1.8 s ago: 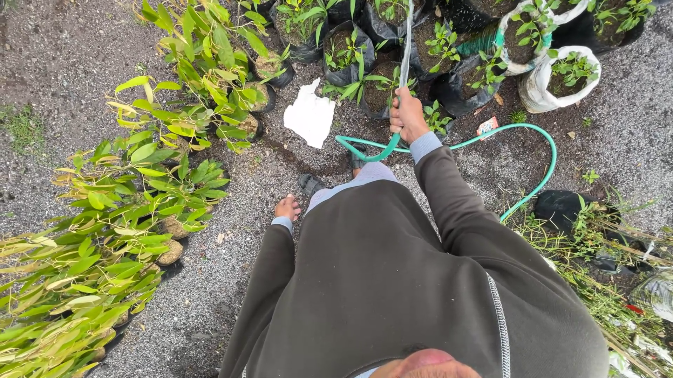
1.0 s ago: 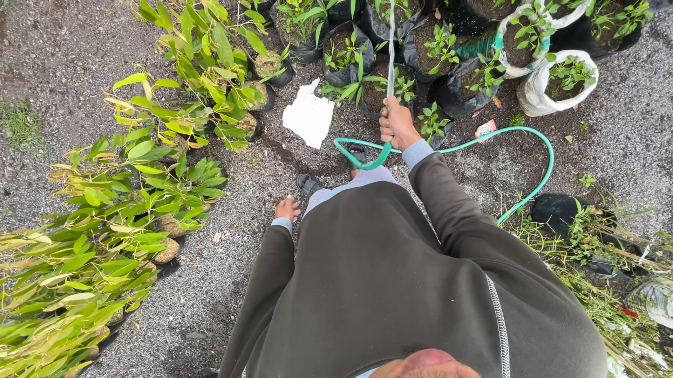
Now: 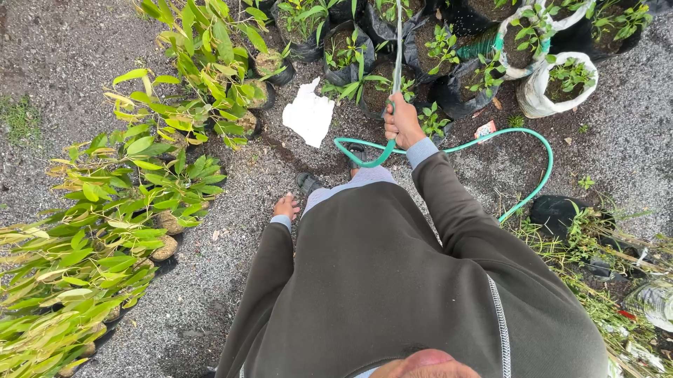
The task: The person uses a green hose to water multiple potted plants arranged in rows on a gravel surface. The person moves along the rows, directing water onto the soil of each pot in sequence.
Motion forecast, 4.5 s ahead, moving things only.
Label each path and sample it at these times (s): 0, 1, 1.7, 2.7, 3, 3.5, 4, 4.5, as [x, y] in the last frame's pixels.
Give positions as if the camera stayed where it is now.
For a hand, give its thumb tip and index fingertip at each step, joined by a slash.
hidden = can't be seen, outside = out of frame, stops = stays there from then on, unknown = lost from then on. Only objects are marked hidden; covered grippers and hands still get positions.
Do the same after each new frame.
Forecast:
green garden hose: [380, 160] [368, 177] [361, 179] [367, 176] [365, 177] [362, 178] [362, 182] [355, 184]
right hand: [388, 96]/[390, 107] [367, 119]/[370, 129] [353, 124]/[356, 133] [364, 119]/[367, 129] [361, 120]/[364, 130] [353, 123]/[356, 133] [344, 132]/[349, 141] [333, 138]/[337, 147]

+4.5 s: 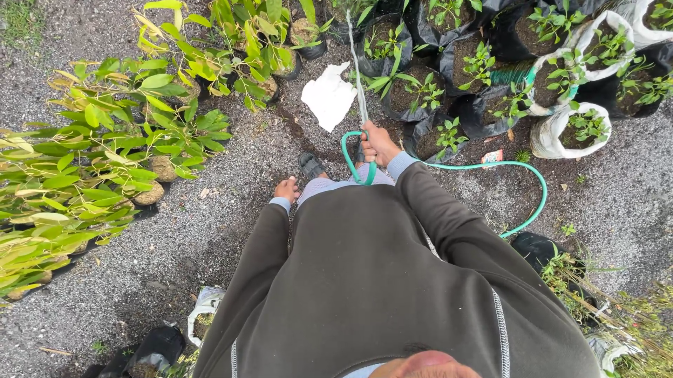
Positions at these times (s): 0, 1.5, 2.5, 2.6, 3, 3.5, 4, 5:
green garden hose: [371, 176] [363, 181] [365, 169] [363, 166] [364, 158] [361, 151] [369, 152] [388, 156]
right hand: [361, 126]/[363, 135] [356, 128]/[357, 138] [360, 111]/[361, 122] [355, 109]/[357, 120] [352, 100]/[356, 112] [345, 93]/[348, 104] [351, 97]/[355, 107] [381, 94]/[384, 106]

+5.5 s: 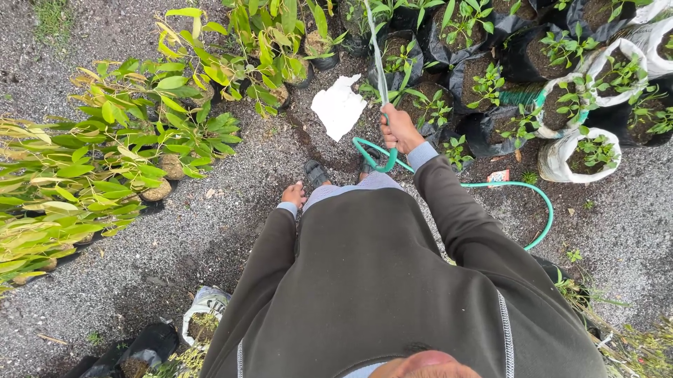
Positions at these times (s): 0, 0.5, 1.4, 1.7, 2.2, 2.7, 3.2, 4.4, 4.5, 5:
green garden hose: [389, 166] [387, 168] [389, 163] [388, 168] [393, 170] [394, 161] [392, 158] [394, 168] [395, 165] [401, 150]
right hand: [381, 108]/[383, 119] [375, 111]/[378, 123] [388, 102]/[390, 114] [388, 107]/[390, 120] [399, 111]/[400, 122] [402, 97]/[403, 110] [398, 96]/[400, 108] [399, 106]/[401, 118] [403, 103]/[405, 115] [419, 83]/[418, 97]

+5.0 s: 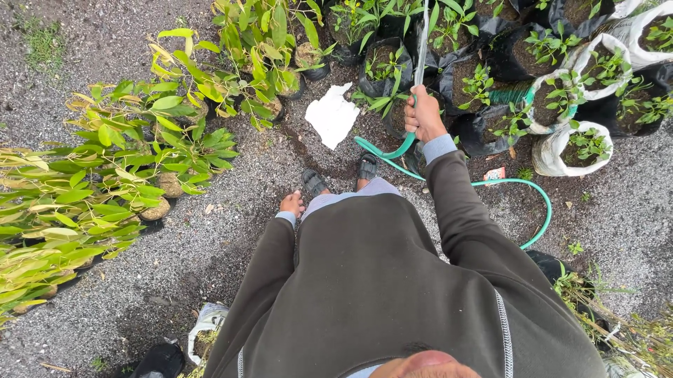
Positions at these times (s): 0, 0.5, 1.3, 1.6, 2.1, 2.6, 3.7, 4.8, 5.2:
green garden hose: [397, 153] [399, 157] [407, 153] [408, 149] [404, 151] [404, 152] [412, 140] [420, 138] [417, 145]
right hand: [411, 87]/[411, 100] [412, 93]/[413, 105] [426, 87]/[425, 100] [427, 82]/[425, 96] [423, 83]/[422, 97] [423, 84]/[422, 97] [443, 70]/[443, 86] [461, 66]/[461, 82] [456, 72]/[453, 88]

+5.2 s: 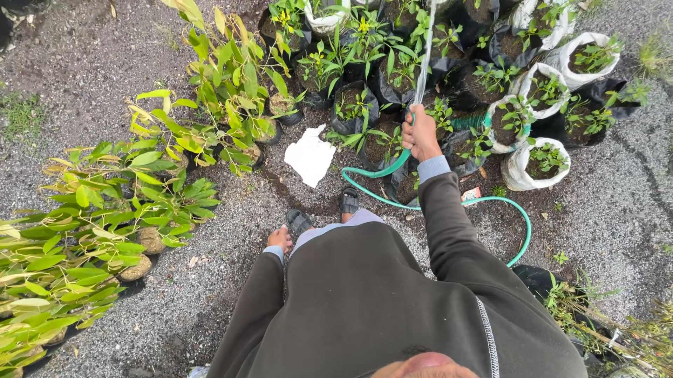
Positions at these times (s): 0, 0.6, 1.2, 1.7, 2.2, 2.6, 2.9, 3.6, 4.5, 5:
green garden hose: [386, 172] [383, 176] [385, 171] [397, 157] [400, 157] [404, 164] [407, 163] [410, 152] [406, 158] [404, 166]
right hand: [410, 105]/[410, 118] [405, 109]/[404, 124] [408, 103]/[408, 116] [435, 80]/[434, 94] [437, 82]/[436, 96] [442, 92]/[441, 105] [449, 92]/[446, 104] [452, 75]/[450, 89] [441, 84]/[439, 99] [438, 96]/[438, 110]

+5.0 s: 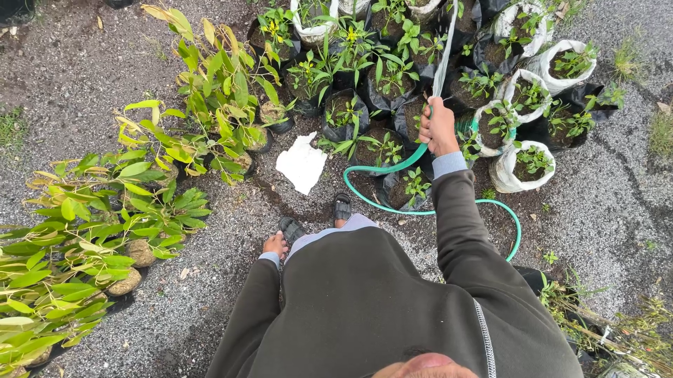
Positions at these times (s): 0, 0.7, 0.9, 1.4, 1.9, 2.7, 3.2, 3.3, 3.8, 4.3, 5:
green garden hose: [396, 168] [394, 177] [394, 179] [395, 177] [398, 171] [392, 173] [375, 184] [374, 187] [377, 197] [377, 198] [360, 225]
left hand: [284, 226]/[286, 232] [282, 229]/[284, 234] [282, 230]/[282, 234] [279, 228]/[280, 234] [280, 228]/[281, 233] [284, 229]/[284, 235] [292, 230]/[291, 236] [293, 229]/[292, 236] [300, 230]/[302, 239] [304, 250]/[307, 255] [285, 304]/[289, 306]
right hand: [427, 98]/[428, 112] [423, 110]/[424, 123] [424, 112]/[425, 125] [431, 112]/[429, 123] [433, 105]/[431, 118] [419, 108]/[419, 121] [384, 126]/[384, 138] [380, 129]/[380, 141] [358, 148]/[363, 157] [338, 163]/[345, 170] [336, 184]/[343, 191]

